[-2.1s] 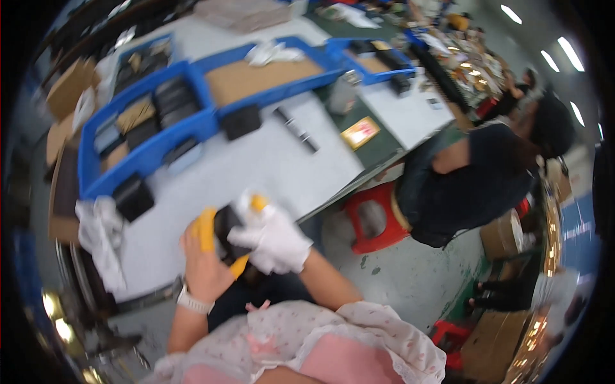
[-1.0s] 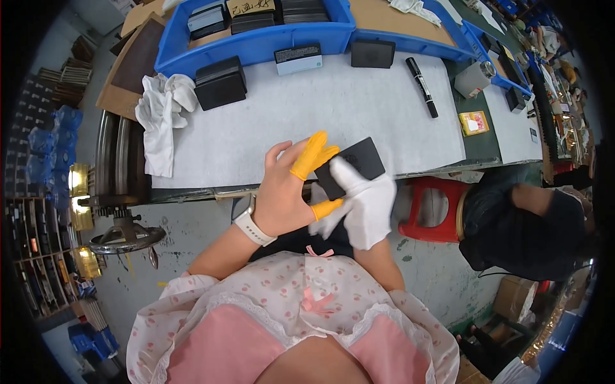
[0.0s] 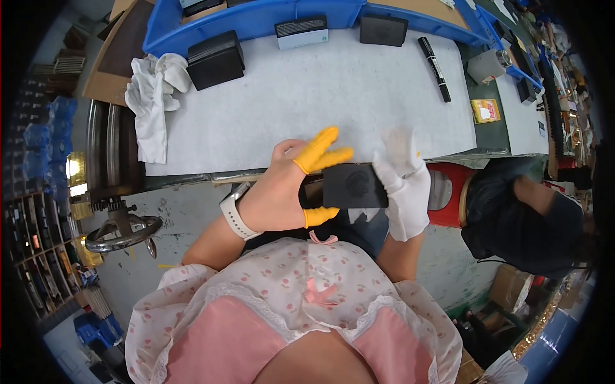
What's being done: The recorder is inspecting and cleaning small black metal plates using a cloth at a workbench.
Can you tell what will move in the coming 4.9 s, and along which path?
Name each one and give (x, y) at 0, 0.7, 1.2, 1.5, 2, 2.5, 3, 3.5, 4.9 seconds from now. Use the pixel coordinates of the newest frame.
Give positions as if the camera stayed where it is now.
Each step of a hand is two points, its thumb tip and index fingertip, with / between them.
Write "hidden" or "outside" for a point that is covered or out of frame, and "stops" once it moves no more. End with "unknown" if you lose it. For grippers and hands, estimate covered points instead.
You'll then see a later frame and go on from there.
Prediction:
black metal card with light blue back: (356, 185) (348, 169) (352, 197) (360, 217) (356, 211) (348, 186) (340, 174) (346, 200) (340, 177)
white wiping cloth: (397, 151) (388, 160) (393, 160) (426, 153) (417, 157) (404, 164) (379, 171) (370, 162) (394, 175)
left hand: (324, 208)/(330, 127) (352, 205)/(317, 116) (339, 229)/(344, 146) (341, 244)/(358, 169) (343, 237)/(348, 163) (343, 214)/(329, 141) (343, 204)/(317, 134) (308, 218)/(321, 160) (308, 206)/(300, 157)
right hand: (368, 153)/(383, 125) (350, 171)/(379, 131) (350, 176)/(375, 133) (411, 133)/(420, 121) (391, 140)/(398, 129) (380, 151)/(392, 134) (361, 160)/(369, 140) (353, 174)/(346, 149) (375, 160)/(389, 153)

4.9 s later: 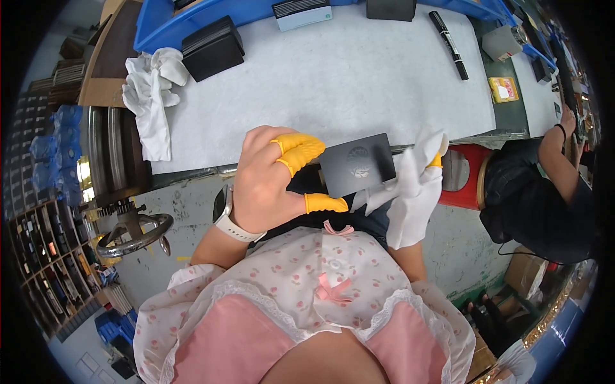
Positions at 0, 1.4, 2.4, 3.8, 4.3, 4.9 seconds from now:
black metal card with light blue back: (357, 165) (365, 192) (356, 191) (362, 183) (371, 178) (362, 164)
white wiping cloth: (415, 161) (417, 153) (419, 164) (402, 150) (407, 141) (429, 166)
left hand: (323, 198)/(312, 146) (332, 225)/(327, 169) (325, 220)/(320, 166) (345, 213)/(350, 125) (345, 200)/(345, 128) (334, 187)/(327, 136)
right hand: (394, 145)/(409, 136) (409, 143)/(404, 134) (407, 142)/(417, 127) (364, 158)/(388, 126) (394, 130)/(395, 114) (437, 135)/(430, 136)

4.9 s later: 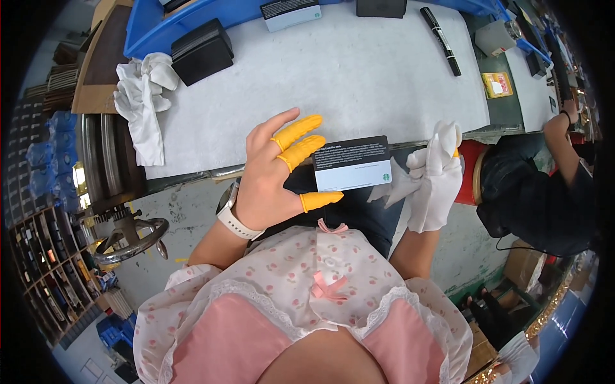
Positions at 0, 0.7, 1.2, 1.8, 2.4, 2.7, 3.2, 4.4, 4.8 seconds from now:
black metal card with light blue back: (353, 163) (300, 29) (291, 8) stops
black metal card with round emblem: (204, 63) (204, 63) (204, 63) (204, 63) (204, 63) (204, 63) (201, 55) (291, 61) (360, 152)
white wiping cloth: (421, 163) (403, 163) (400, 161) (392, 166) (394, 170) (392, 172) (391, 175) (394, 174) (416, 137)
left hand: (325, 188)/(315, 137) (278, 52)/(272, 15) (265, 26)/outside (226, 51)/(152, 66) (228, 52)/(156, 70) (224, 50)/(157, 67) (220, 51)/(151, 67) (300, 87)/(234, 10) (339, 173)/(360, 96)
right hand: (429, 132)/(422, 133) (406, 131)/(412, 124) (401, 134)/(415, 117) (397, 138)/(403, 118) (399, 144)/(404, 123) (400, 145)/(404, 124) (398, 152)/(399, 134) (404, 148)/(410, 125) (393, 113)/(411, 100)

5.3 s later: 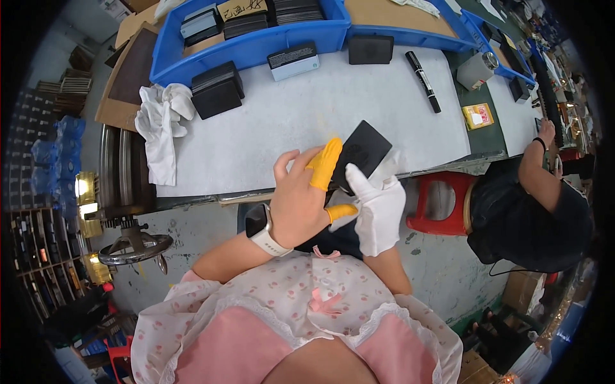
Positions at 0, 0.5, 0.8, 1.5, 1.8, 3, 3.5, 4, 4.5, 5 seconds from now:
black metal card with round emblem: (359, 156) (353, 196) (358, 211) (350, 195) (315, 157) (325, 117) (324, 91) (321, 88) (319, 86) (319, 82)
white wiping cloth: (384, 171) (427, 173) (405, 182) (391, 166) (393, 179) (357, 102) (345, 76) (338, 74) (333, 73) (332, 78)
left hand: (340, 200)/(326, 138) (328, 214)/(329, 140) (331, 229)/(346, 154) (323, 212)/(322, 164) (293, 185)/(275, 135) (316, 142)/(300, 113) (300, 94)/(297, 94) (307, 104)/(300, 96) (304, 113)/(297, 100) (319, 113)/(296, 84)
right hand: (343, 163)/(357, 157) (415, 151)/(430, 143) (394, 156)/(395, 147) (373, 159)/(385, 139) (397, 147)/(409, 136) (322, 106)/(341, 88) (287, 64)/(298, 45) (276, 56)/(285, 34) (265, 45)/(272, 20) (249, 43)/(252, 16)

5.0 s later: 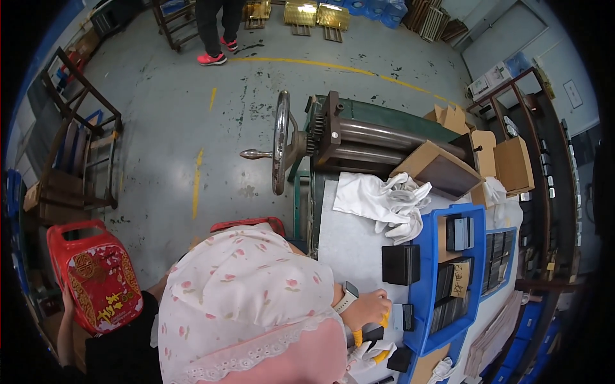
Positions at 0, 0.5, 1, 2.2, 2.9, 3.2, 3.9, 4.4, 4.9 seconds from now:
black metal card with round emblem: (373, 333) (382, 337) (382, 337) (356, 356) (355, 362) (354, 363) (369, 353) stops
white wiping cloth: (375, 351) (372, 359) (372, 359) (381, 361) (386, 383) (376, 358) outside (367, 378) (370, 372)
left hand: (352, 336)/(375, 320) (359, 341)/(385, 317) (358, 341)/(385, 319) (338, 346)/(373, 336) (334, 354)/(372, 342) (336, 356)/(386, 340) (345, 348)/(384, 332) (347, 345)/(387, 327) (342, 345)/(383, 327)
right hand: (415, 301)/(434, 301) (421, 292)/(442, 291) (425, 275)/(448, 272) (378, 353)/(389, 353) (388, 369)/(391, 369) (367, 346)/(382, 346) (393, 383)/(391, 379) (385, 378)/(388, 371) (376, 362)/(387, 362)

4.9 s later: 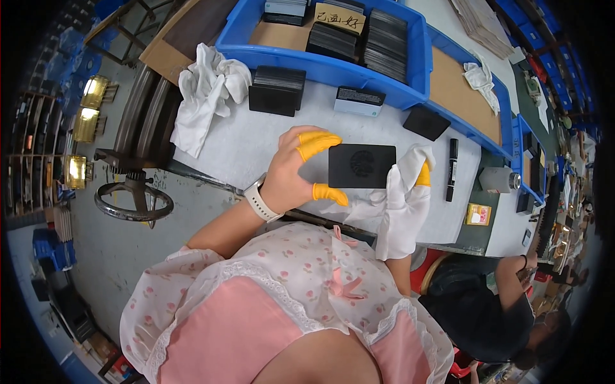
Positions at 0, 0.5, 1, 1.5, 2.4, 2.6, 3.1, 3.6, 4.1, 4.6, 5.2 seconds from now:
black metal card with round emblem: (362, 166) (363, 174) (362, 173) (361, 178) (359, 179) (359, 180) (356, 176) (354, 167) (356, 170) (356, 171) (416, 132)
left hand: (333, 198)/(329, 135) (333, 198)/(334, 142) (331, 197)/(333, 140) (331, 200)/(333, 149) (326, 203)/(328, 150) (326, 204)/(329, 151) (324, 200)/(324, 148) (327, 193)/(324, 143) (327, 194)/(323, 144) (328, 195)/(327, 145) (321, 166)/(318, 131)
right hand: (384, 165)/(403, 145) (388, 167)/(414, 145) (386, 164)/(407, 144) (400, 159)/(412, 146) (402, 160)/(411, 147) (403, 160)/(412, 150) (400, 162)/(411, 145) (364, 172)/(382, 148) (395, 167)/(407, 150) (387, 166)/(402, 149) (421, 143)/(431, 140)

